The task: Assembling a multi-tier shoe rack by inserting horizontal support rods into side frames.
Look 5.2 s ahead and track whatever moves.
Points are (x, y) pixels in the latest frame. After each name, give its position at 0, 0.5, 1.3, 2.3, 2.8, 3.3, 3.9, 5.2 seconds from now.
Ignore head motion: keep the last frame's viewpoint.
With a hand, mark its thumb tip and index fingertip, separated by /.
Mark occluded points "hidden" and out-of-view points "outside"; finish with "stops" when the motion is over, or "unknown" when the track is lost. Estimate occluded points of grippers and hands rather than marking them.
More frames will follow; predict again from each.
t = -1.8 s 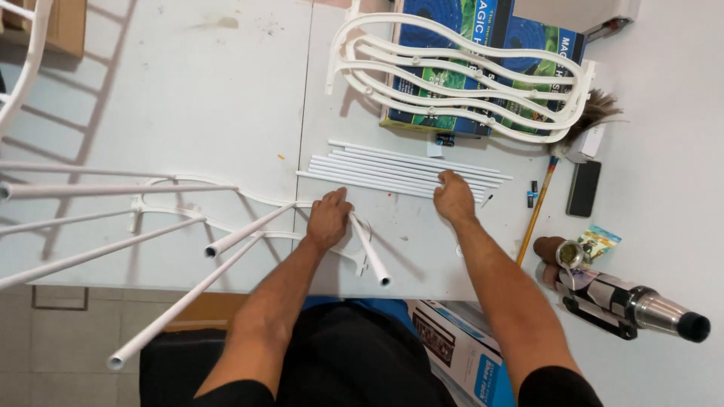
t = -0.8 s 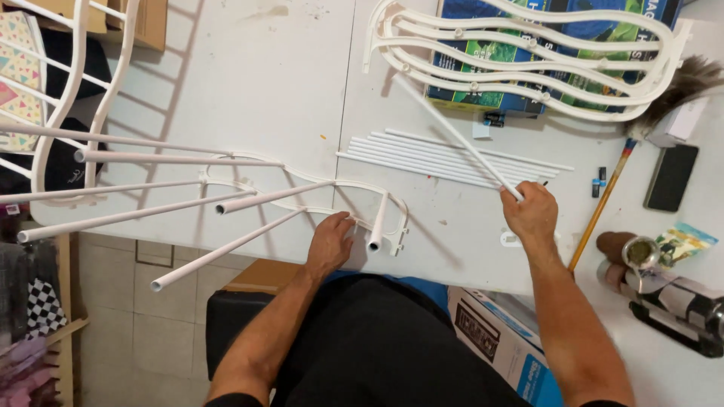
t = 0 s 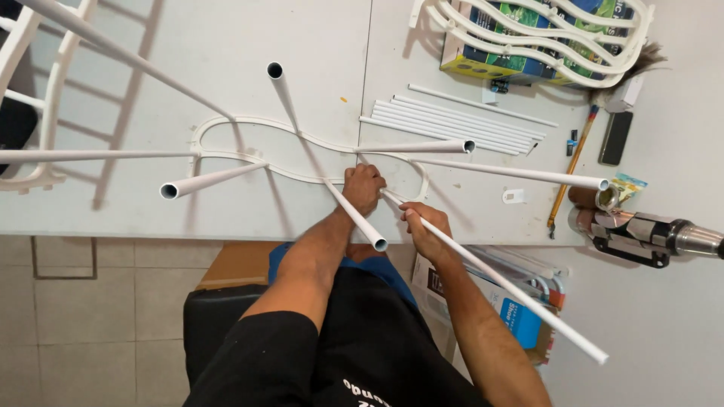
white support rod: (494, 277) (461, 257) (464, 216) (433, 217) stops
white wavy plastic side frame: (537, 23) (537, 23) (537, 23) (537, 23) (557, 21) outside outside (450, 22)
left hand: (380, 192)/(381, 186) (382, 186)/(382, 184) (379, 187)/(381, 185) (322, 247)/(318, 242) unknown
right hand: (410, 210)/(401, 208) (397, 203)/(391, 199) (395, 190)/(396, 203) (537, 136)/(530, 129) (553, 0)/outside outside outside outside/(566, 34)

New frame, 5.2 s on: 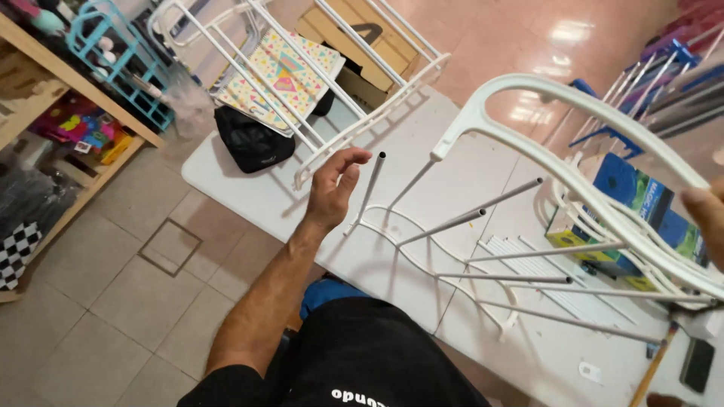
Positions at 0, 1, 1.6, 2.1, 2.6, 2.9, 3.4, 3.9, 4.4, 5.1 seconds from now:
white wavy plastic side frame: (600, 192) (537, 222) (536, 219) (539, 216) (523, 207) (525, 211) (518, 213) (519, 214) (528, 226) (526, 228)
left hand: (353, 167)/(365, 155) (439, 142)/(465, 137) (454, 113)/(485, 147) (365, 117)/(402, 120) (389, 157)/(396, 160) (390, 159)/(399, 162) (362, 128)/(401, 163) (397, 142)/(407, 174) (442, 101)/(468, 133) (456, 150)/(448, 157)
right hand: (674, 194)/(678, 216) (573, 210)/(593, 249) (573, 212)/(593, 253) (576, 217)/(598, 257) (583, 218)/(602, 255) (582, 224)/(603, 259) (579, 229)/(604, 262) (572, 231)/(597, 261) (569, 226)/(593, 254) (565, 226)/(591, 255)

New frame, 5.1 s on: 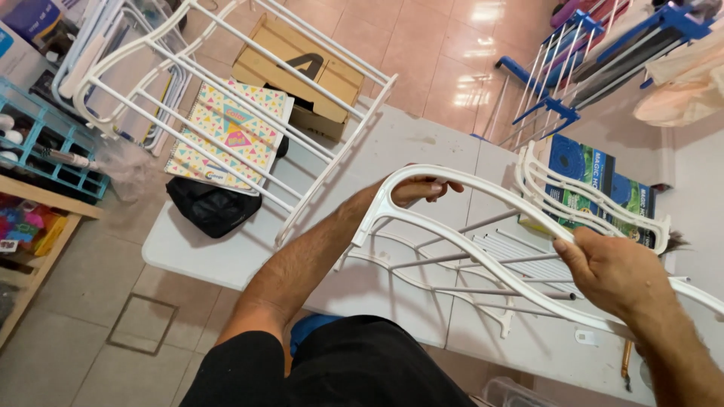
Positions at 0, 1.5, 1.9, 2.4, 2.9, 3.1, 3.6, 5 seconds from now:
white wavy plastic side frame: (523, 246) (555, 260) (553, 260) (558, 263) (553, 261) stops
left hand: (441, 187)/(433, 193) (445, 343)/(451, 303) (465, 243)/(499, 256) (478, 238)/(492, 275) (487, 242)/(502, 260) (489, 243)/(503, 254) (489, 241)/(495, 255) (489, 236)/(499, 256)
right hand: (560, 241)/(589, 262) (557, 237)/(572, 256) (554, 233)/(573, 250) stops

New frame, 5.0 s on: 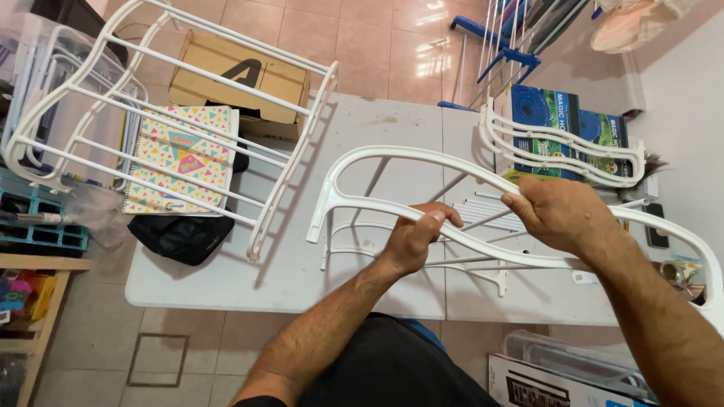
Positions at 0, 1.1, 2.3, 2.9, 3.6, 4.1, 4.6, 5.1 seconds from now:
left hand: (440, 213)/(456, 229) (467, 174)/(483, 182) (428, 224)/(436, 239) (435, 228)/(443, 241) (441, 213)/(445, 225) (425, 227)/(444, 225) (466, 173)/(481, 188) (469, 175)/(474, 198)
right hand: (508, 194)/(527, 206) (500, 184)/(521, 197) (445, 242)/(433, 214) (444, 243)/(444, 226) (461, 247)/(443, 192) (443, 257)/(443, 197) (491, 182)/(487, 172) (487, 184)/(481, 174)

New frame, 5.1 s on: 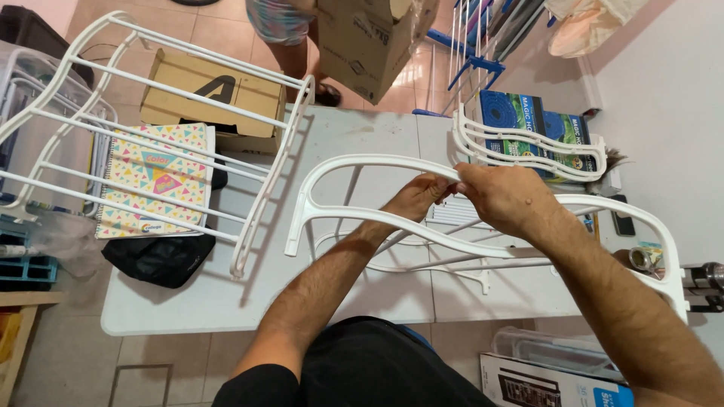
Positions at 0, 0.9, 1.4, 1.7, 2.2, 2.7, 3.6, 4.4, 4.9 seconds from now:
white wavy plastic side frame: (484, 216) (483, 221) (487, 217) (488, 223) (479, 223) (466, 218) (461, 210) (453, 208) (453, 207)
left hand: (446, 177)/(452, 198) (466, 174)/(453, 200) (460, 179)/(456, 196) (368, 227)/(374, 233) (496, 223)/(504, 203) (530, 201)/(528, 212) (532, 193)/(526, 212) (550, 193)/(541, 202) (484, 209)/(496, 202)
right hand: (463, 184)/(457, 175) (461, 196)/(462, 149) (461, 200)/(460, 149) (512, 223)/(503, 173) (541, 210)/(536, 190) (535, 209)/(536, 190) (534, 204)/(544, 196) (549, 220)/(532, 158) (547, 219)/(524, 161)

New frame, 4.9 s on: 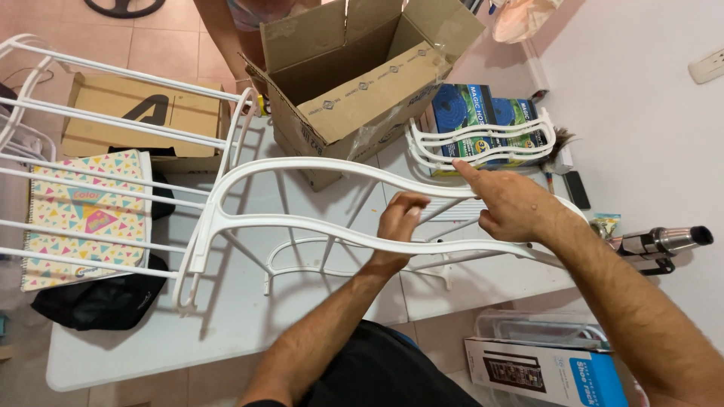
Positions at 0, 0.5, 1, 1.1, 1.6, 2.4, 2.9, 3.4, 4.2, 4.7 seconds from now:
white wavy plastic side frame: (396, 213) (398, 225) (403, 215) (403, 217) (400, 214) (396, 216) (380, 218) (385, 214) (376, 214) (383, 217)
left hand: (423, 213)/(436, 203) (422, 254)/(445, 248) (426, 248)/(440, 247) (427, 247)/(443, 246) (437, 255)/(442, 256) (433, 249)/(431, 255) (469, 280)/(477, 250) (546, 201)/(557, 190) (570, 203)/(568, 208) (555, 209)/(553, 215)
right hand: (487, 214)/(458, 159) (443, 270)/(435, 236) (444, 254)/(441, 239) (445, 253)/(440, 239) (444, 252)/(444, 242) (435, 259)/(443, 240) (545, 213)/(545, 197) (548, 206)/(549, 195) (550, 204)/(555, 198) (556, 205)/(560, 201)

